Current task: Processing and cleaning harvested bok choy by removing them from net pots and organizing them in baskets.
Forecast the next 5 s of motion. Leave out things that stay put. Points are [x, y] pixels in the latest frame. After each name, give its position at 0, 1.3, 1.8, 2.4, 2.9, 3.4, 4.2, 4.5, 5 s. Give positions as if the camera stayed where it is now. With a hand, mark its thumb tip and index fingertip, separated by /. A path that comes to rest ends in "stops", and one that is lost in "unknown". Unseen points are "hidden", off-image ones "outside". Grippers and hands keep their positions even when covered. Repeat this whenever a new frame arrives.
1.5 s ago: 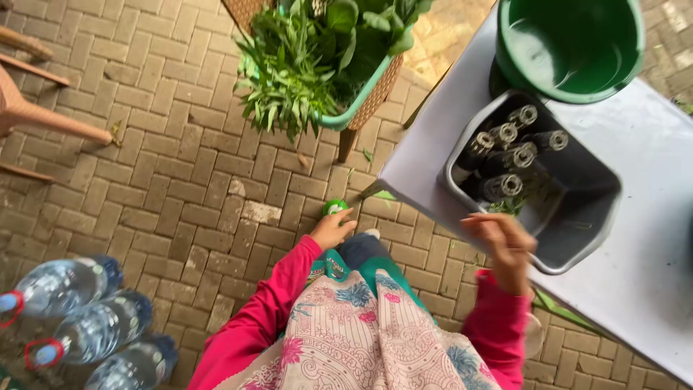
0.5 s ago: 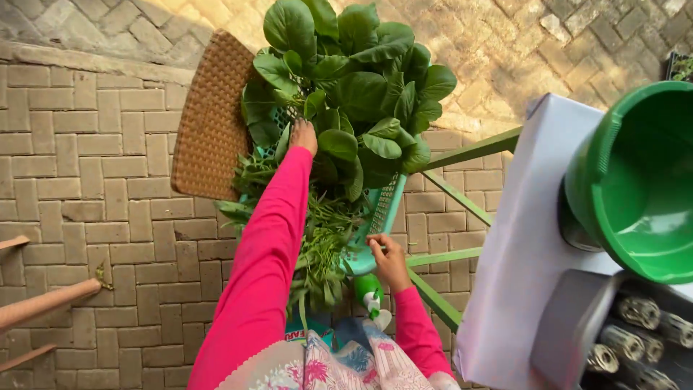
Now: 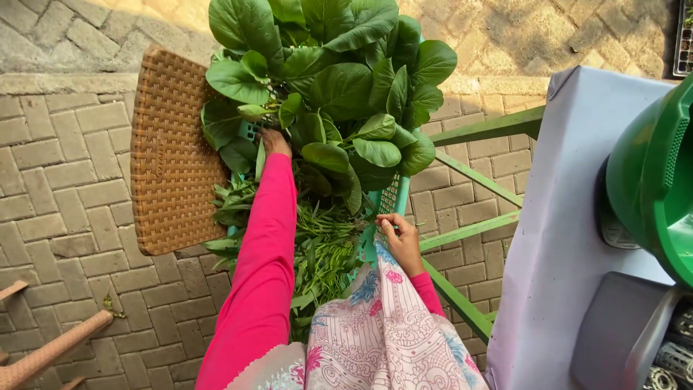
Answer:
small bok choy in black net pot: hidden [266, 244] [415, 367] outside outside outside stops
leafy bok choy in black net pot: hidden hidden hidden [336, 169] [336, 169] [336, 169] [335, 176] [354, 205] [354, 223]
left hand: [290, 144]/[271, 134] [322, 287]/[257, 295] outside outside [437, 357]/[455, 345] [349, 220]/[341, 201] [330, 151]/[315, 144] [364, 184]/[354, 168] [360, 215]/[362, 197]
right hand: [385, 220]/[380, 217] [447, 309]/[436, 298] outside outside outside outside [417, 265]/[410, 251] [375, 189]/[385, 156] [384, 213]/[384, 199]

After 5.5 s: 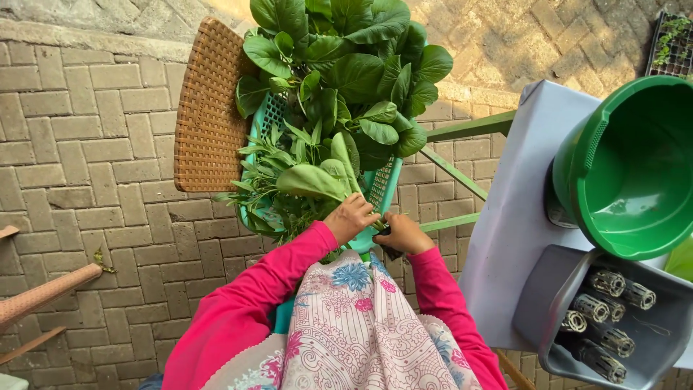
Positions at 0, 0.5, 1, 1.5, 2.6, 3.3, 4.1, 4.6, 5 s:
leafy bok choy in black net pot: [346, 193] [369, 185] [461, 218] [503, 203] [475, 208] [470, 212] [317, 109] [302, 151] [292, 144]
small bok choy in white net pot: hidden hidden hidden hidden [283, 139] [282, 119] [290, 137] [311, 131] [313, 125]
left hand: [366, 220]/[376, 214] [371, 230]/[392, 214] [323, 144]/[317, 122] [323, 159]/[321, 150] [317, 119]/[300, 113] [304, 102]/[308, 101] [303, 130]/[310, 131] [306, 160]/[312, 158] [311, 140]/[318, 147]
right hand: [376, 240]/[384, 223] [367, 226]/[374, 213] [429, 239]/[427, 235] [465, 228]/[460, 224] [440, 238]/[434, 233] [439, 242]/[435, 237] [332, 150]/[345, 139] [335, 182]/[346, 165] [331, 187]/[349, 172]

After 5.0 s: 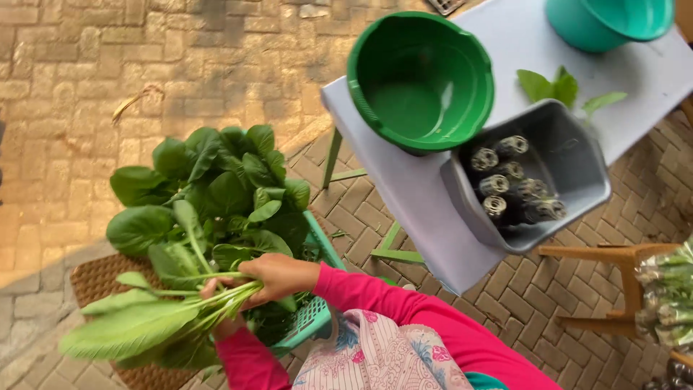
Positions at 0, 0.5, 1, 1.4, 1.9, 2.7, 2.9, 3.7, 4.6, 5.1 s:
leafy bok choy in black net pot: [184, 312] [288, 298] [429, 298] [578, 228] [677, 51] [593, 87] stops
small bok choy in white net pot: [195, 276] [303, 268] hidden hidden hidden hidden hidden hidden hidden hidden
left hand: [212, 281]/[225, 279] [236, 291]/[243, 278] [334, 302]/[329, 291] [499, 232]/[492, 226] [624, 153]/[662, 115] [405, 250]/[400, 234] [359, 246]/[350, 233] [277, 269]/[261, 260] [279, 249]/[277, 256] [267, 247]/[265, 255]
right hand: [246, 307]/[253, 279] [344, 311]/[330, 293] [459, 326]/[433, 305] [593, 256]/[574, 233] [675, 54]/[660, 45] [611, 108]/[624, 87] [636, 211]/[610, 199] [359, 252]/[357, 254] [359, 252]/[355, 252] [360, 264]/[356, 261]

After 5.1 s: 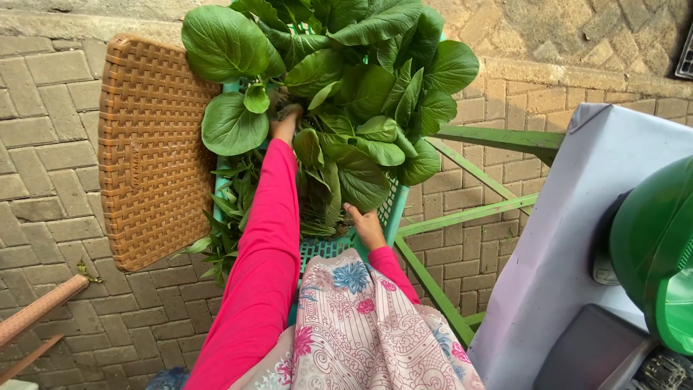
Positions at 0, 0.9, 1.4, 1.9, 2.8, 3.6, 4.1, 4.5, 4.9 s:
long-rooted bok choy in black net pot: [316, 152] [323, 191] [246, 355] outside outside outside stops
white-rooted bok choy in black net pot: hidden hidden hidden hidden hidden hidden [321, 104] [319, 126] [319, 138]
left hand: [296, 106]/[287, 110] [305, 189]/[289, 157] [250, 376]/[103, 333] outside outside [367, 236]/[366, 229] [316, 106]/[309, 99] [312, 93]/[301, 97] [308, 111]/[300, 110]
right hand: [346, 206]/[346, 199] [369, 254]/[370, 248] [385, 284]/[381, 262] outside outside outside [388, 222]/[383, 215] [394, 217]/[389, 210] [392, 217]/[387, 209]

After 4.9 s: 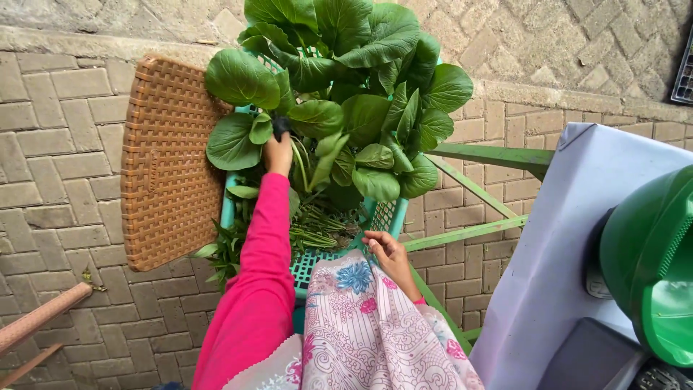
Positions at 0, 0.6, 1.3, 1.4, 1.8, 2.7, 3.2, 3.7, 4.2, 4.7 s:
white-rooted bok choy in black net pot: [300, 157] [341, 249] [465, 319] [457, 317] [433, 324] [419, 350] outside outside outside [692, 366]
large bok choy bunch in black net pots: hidden hidden [353, 149] [353, 149] [346, 144] [331, 166] [316, 189] [303, 253] [492, 368] outside
left hand: [288, 130]/[280, 129] [376, 268]/[371, 240] [314, 165]/[318, 140] [330, 169]/[327, 142] [333, 156]/[329, 141] [326, 191]/[329, 186] [293, 232]/[310, 220] [264, 322]/[271, 316] outside outside
right hand: [372, 241]/[366, 233] [382, 283]/[393, 231] [508, 341]/[505, 304] [498, 336]/[498, 303] [469, 340]/[468, 303] [453, 363]/[447, 320] outside/[450, 384] outside outside outside

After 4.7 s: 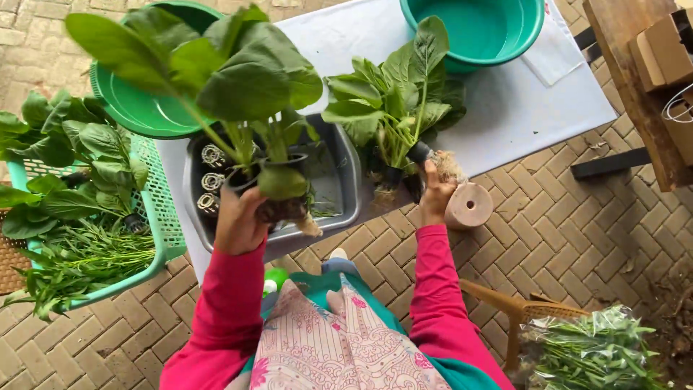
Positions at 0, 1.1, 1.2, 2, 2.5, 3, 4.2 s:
large bok choy bunch in black net pots: [244, 119] [349, 78] [347, 88] [347, 96] hidden hidden hidden
broad-leaved bok choy bunch in net pots: [114, 195] [114, 195] [114, 195] [114, 195] [147, 205] [156, 191] [48, 274]
left hand: [268, 186]/[272, 168] [371, 106]/[375, 106] [370, 113]/[369, 113] [209, 216]/[225, 210] [190, 217]/[186, 219] [193, 205]/[176, 215] [137, 268]/[124, 259]
right hand: [430, 159]/[443, 148] [411, 123]/[407, 120] [410, 119]/[409, 114] [394, 149]/[418, 139] [175, 239]/[177, 234] [213, 187]/[230, 180] [90, 242]/[83, 232]

